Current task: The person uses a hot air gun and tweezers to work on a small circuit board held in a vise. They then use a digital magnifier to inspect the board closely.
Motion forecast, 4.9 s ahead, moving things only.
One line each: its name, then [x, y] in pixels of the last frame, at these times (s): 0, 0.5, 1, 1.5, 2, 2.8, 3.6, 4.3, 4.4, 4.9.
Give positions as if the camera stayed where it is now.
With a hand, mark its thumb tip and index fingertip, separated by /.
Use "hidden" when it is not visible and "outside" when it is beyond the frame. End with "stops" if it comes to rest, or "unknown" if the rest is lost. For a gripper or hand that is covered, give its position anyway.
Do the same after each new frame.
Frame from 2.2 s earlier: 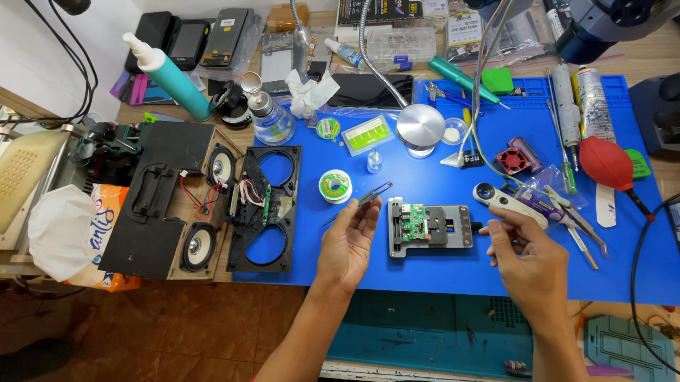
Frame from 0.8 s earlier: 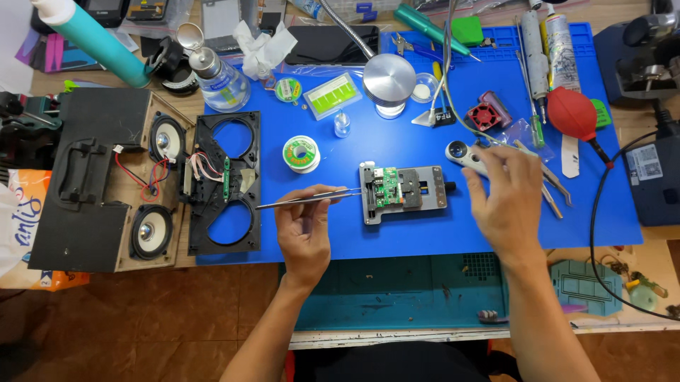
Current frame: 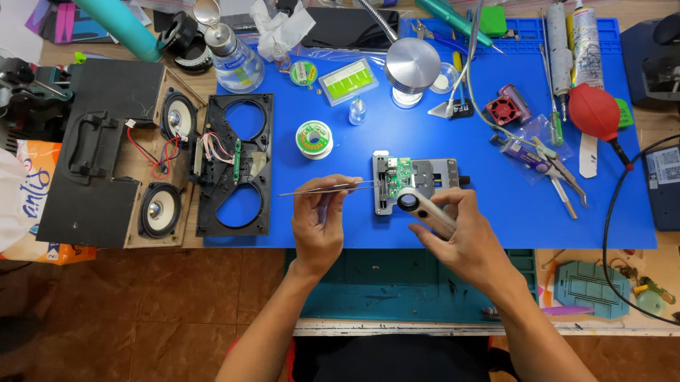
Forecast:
metal tweezers: [328, 190] [330, 190] [336, 189] [344, 189] stops
white handheld magnifier: [428, 213] [419, 209] [419, 210] [420, 210] [420, 211] [421, 210] [421, 211] [436, 202] [451, 192] [426, 204]
left hand: [341, 193]/[333, 182] [342, 194]/[335, 181] [349, 196]/[340, 176] [358, 196]/[350, 182] stops
right hand: [417, 224]/[430, 204] [410, 215]/[418, 193] [412, 216]/[420, 194] [412, 216]/[421, 194] [413, 217]/[422, 194] [412, 216]/[422, 194] [413, 217]/[423, 194] [428, 206]/[442, 183] [443, 198]/[460, 176] [420, 212]/[432, 187]

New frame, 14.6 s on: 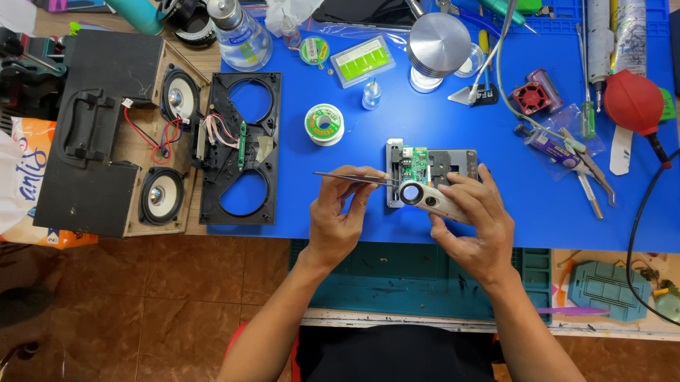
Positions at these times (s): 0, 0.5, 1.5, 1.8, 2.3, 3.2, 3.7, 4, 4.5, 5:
white handheld magnifier: [435, 203] [435, 203] [435, 203] [435, 202] [435, 202] [435, 204] [436, 204] [436, 204] [437, 204] [463, 189]
right hand: [432, 211]/[441, 186] [432, 211]/[441, 185] [432, 210]/[441, 185] [431, 211]/[441, 186] [432, 211]/[441, 186] [432, 211]/[441, 187] [432, 211]/[441, 187] [433, 212]/[441, 187] [434, 210]/[444, 186] [453, 196]/[473, 175]

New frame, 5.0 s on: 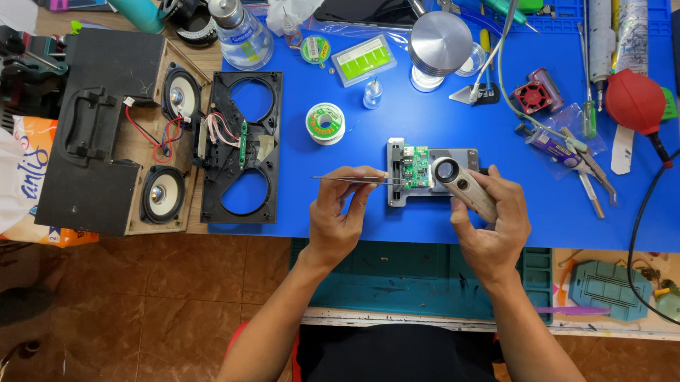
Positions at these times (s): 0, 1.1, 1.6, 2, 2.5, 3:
white handheld magnifier: [464, 188] [438, 200] stops
right hand: [454, 195]/[474, 174] [433, 208]/[443, 183] stops

